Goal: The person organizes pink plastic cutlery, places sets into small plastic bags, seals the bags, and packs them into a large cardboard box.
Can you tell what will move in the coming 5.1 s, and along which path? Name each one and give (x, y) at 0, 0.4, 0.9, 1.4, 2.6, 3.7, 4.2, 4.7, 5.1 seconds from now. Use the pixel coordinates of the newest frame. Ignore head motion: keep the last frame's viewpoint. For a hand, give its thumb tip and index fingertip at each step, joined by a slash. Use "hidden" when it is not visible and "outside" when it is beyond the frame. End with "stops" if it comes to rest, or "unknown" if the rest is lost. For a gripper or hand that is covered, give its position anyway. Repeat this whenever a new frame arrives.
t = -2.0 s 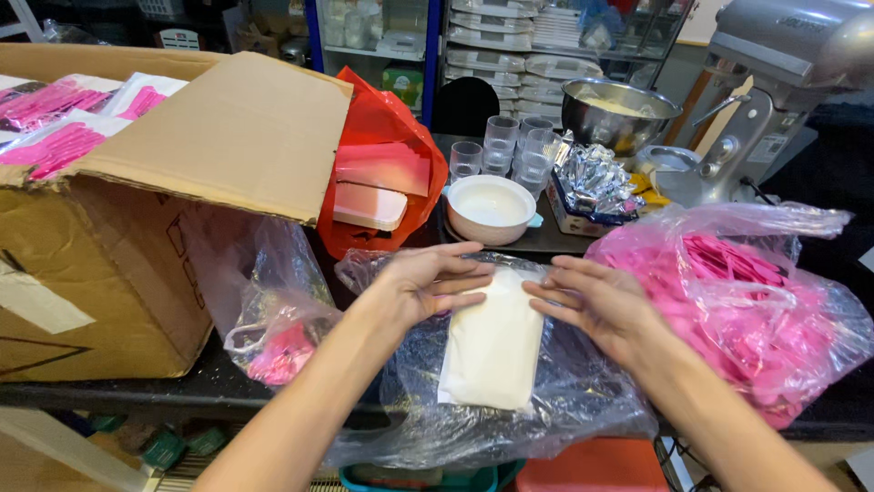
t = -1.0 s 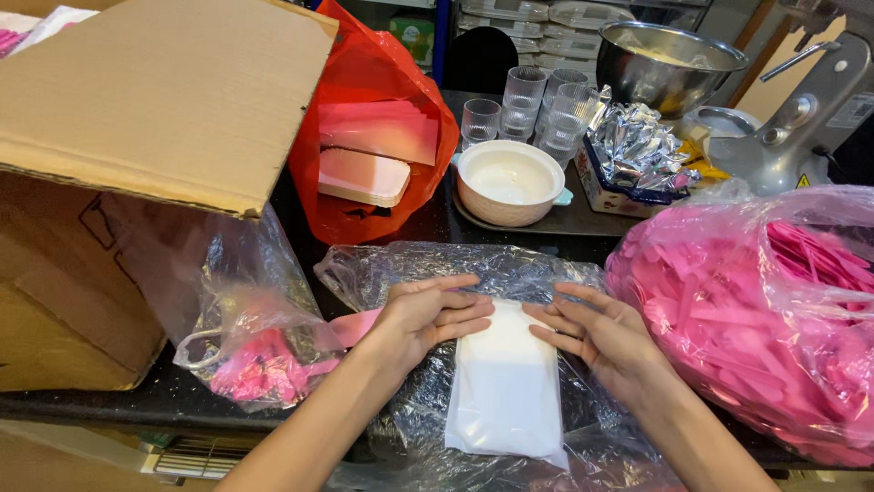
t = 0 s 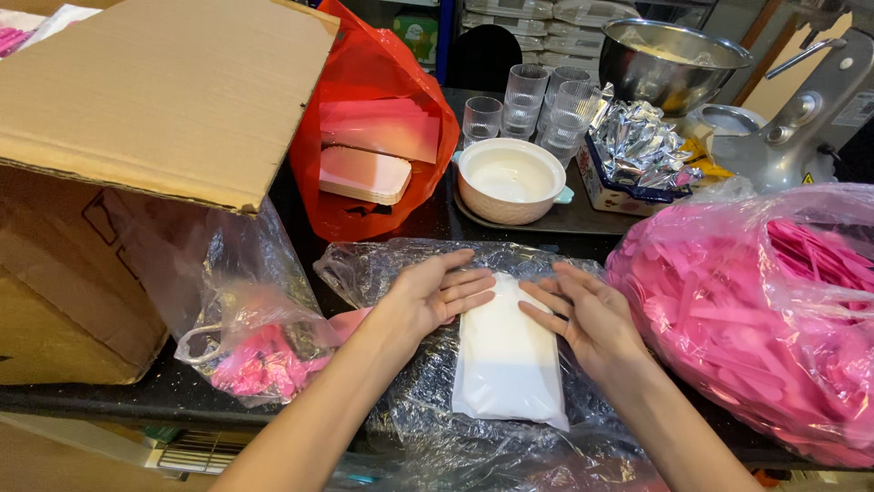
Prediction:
clear packet of white plates and pink cutlery: (509, 351) (509, 346) (518, 320) (670, 143) (507, 335) (504, 308) (505, 306) (503, 329) (505, 331)
left hand: (470, 264)/(474, 259) (480, 265)/(469, 251) (487, 258)/(463, 230) (700, 48)/(685, 63) (495, 274)/(498, 269) (465, 267)/(475, 262) (461, 272)/(484, 261) (465, 294)/(473, 287) (479, 292)/(474, 292)
right hand: (562, 286)/(557, 274) (551, 300)/(556, 288) (576, 271)/(573, 277) (795, 240)/(775, 229) (569, 294)/(558, 301) (540, 275)/(540, 266) (544, 237)/(528, 270) (534, 296)/(552, 290) (540, 302)/(558, 309)

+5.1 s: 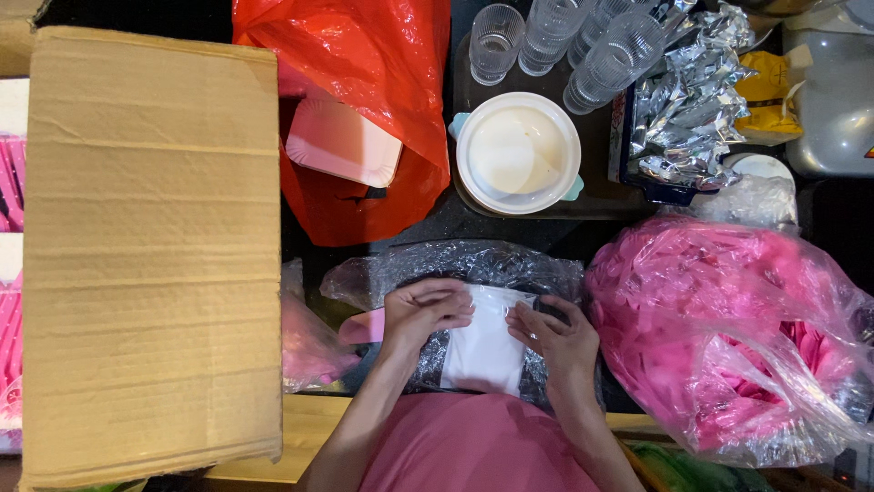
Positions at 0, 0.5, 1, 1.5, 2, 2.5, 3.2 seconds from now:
left hand: (467, 304)/(465, 291) (465, 321)/(460, 307) (466, 324)/(464, 310) (461, 326)/(461, 310) (460, 328)/(459, 318) (457, 330)/(456, 321) (454, 328)/(449, 319)
right hand: (522, 315)/(541, 304) (532, 320)/(528, 317) (529, 320)/(525, 312) (531, 321)/(532, 312) (529, 330)/(522, 325) (533, 336)/(528, 330) (525, 331)/(524, 328)

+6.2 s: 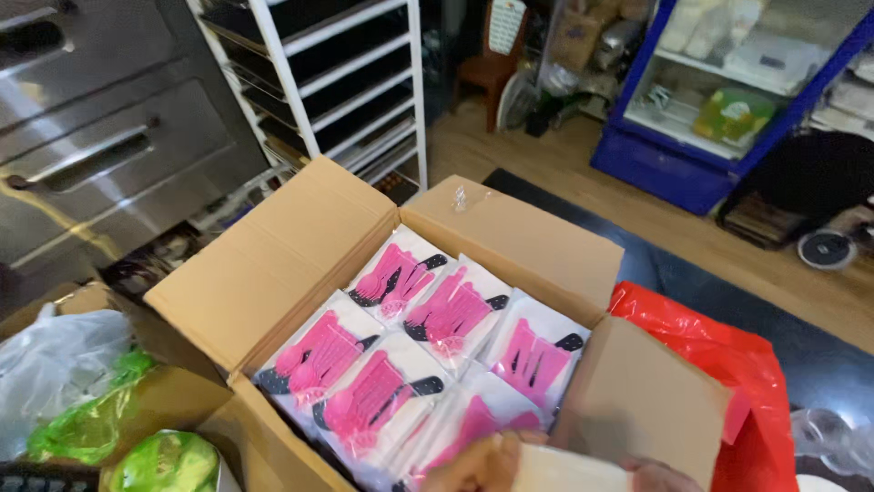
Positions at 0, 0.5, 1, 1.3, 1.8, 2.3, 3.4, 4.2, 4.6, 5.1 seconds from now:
clear packet of white plates and pink cutlery: (569, 473) (452, 405) (445, 421) (426, 421) (429, 420) (433, 424) (419, 424) (420, 416) (434, 414) (433, 399)
left hand: (506, 448)/(529, 451) (423, 340)/(433, 369) (411, 356)/(437, 369) (398, 353)/(423, 360) (398, 354)/(415, 368) (393, 344)/(390, 388) (392, 366)/(392, 399) (378, 359)/(408, 367) (392, 370)/(409, 376) (446, 351)/(458, 352)

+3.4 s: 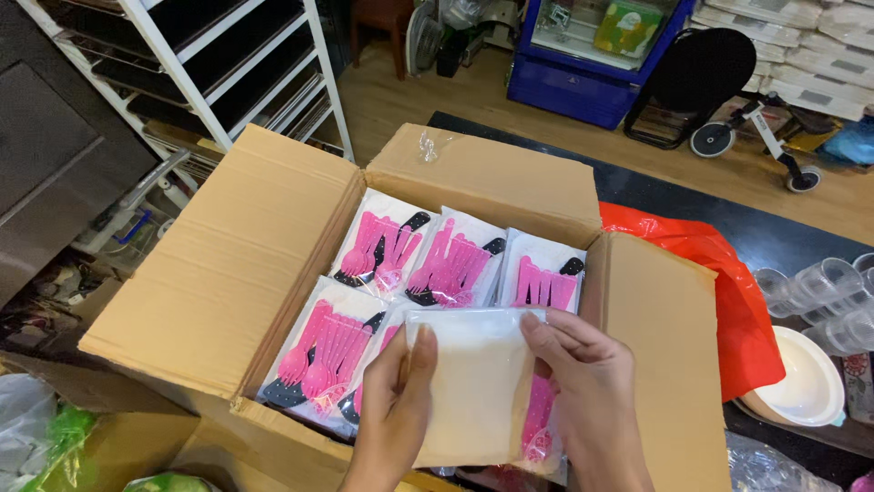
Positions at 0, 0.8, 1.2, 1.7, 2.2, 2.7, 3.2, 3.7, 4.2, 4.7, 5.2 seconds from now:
clear packet of white plates and pink cutlery: (471, 388) (469, 381) (483, 374) (502, 359) (519, 401) (520, 407) (518, 386) (543, 383) (552, 364) (539, 365) (515, 381)
left hand: (427, 339)/(435, 373) (408, 336)/(437, 335) (422, 343)/(438, 344) (520, 305)/(525, 303) (506, 301)/(497, 307) (521, 359)/(507, 350) (502, 331)/(512, 342) (487, 313)/(552, 335) (478, 293)/(538, 307) (509, 319)/(512, 333) (510, 352)/(517, 317)
right hand: (528, 326)/(519, 318) (539, 341)/(530, 344) (545, 332)/(562, 316) (530, 318)/(552, 311) (538, 345)/(556, 324) (541, 352)/(557, 337) (560, 348)/(557, 348) (589, 347)/(583, 337) (597, 333)/(592, 334) (583, 339)/(572, 342) (546, 337)/(569, 333)

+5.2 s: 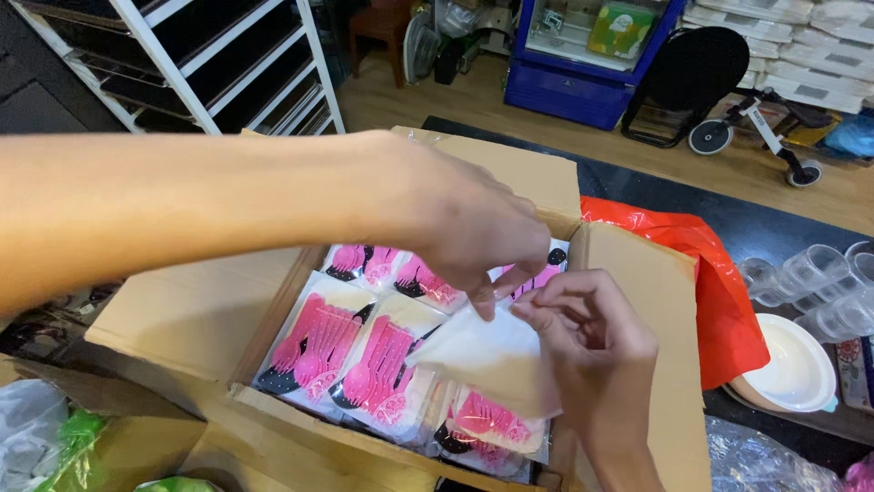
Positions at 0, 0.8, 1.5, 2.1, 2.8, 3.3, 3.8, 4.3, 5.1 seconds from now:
clear packet of white plates and pink cutlery: (492, 355) (500, 352) (497, 327) (471, 278) (429, 351) (416, 346) (416, 346) hidden hidden
large cardboard box: (414, 325) (414, 325) (414, 325) (414, 325) (414, 325) (426, 301) (437, 291) (443, 297) (428, 318)
left hand: (484, 326)/(493, 296) (540, 284)/(562, 249) (461, 260)/(405, 286) (434, 232)/(445, 227) (454, 360)/(420, 316) (297, 324)/(268, 303) (292, 320)/(303, 328) (393, 387)/(404, 350) (363, 392)/(375, 366)
right hand: (522, 316)/(542, 310) (556, 320)/(589, 331) (569, 286)/(602, 296) (522, 235)/(525, 236) (597, 325)/(590, 307) unknown

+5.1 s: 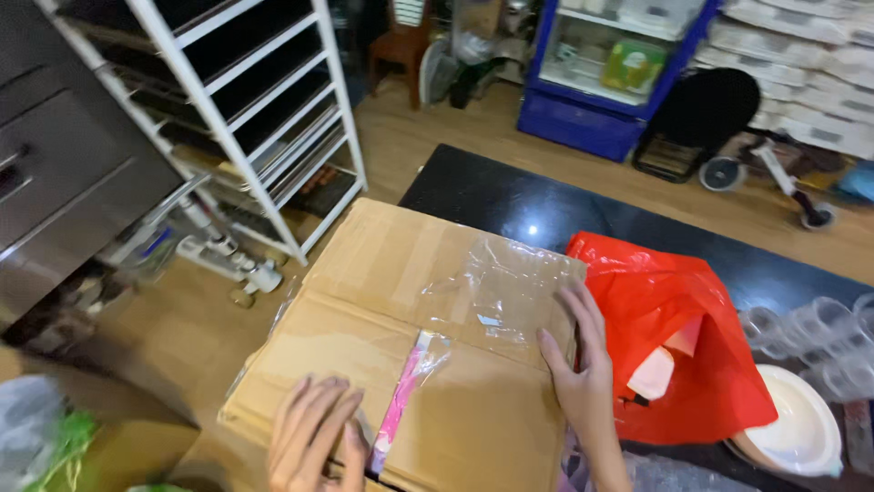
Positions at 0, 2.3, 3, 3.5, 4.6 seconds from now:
large cardboard box: (417, 355) (365, 339) stops
left hand: (345, 427)/(360, 401) outside (559, 458)/(557, 487) outside outside
right hand: (545, 340)/(561, 300) outside outside outside outside

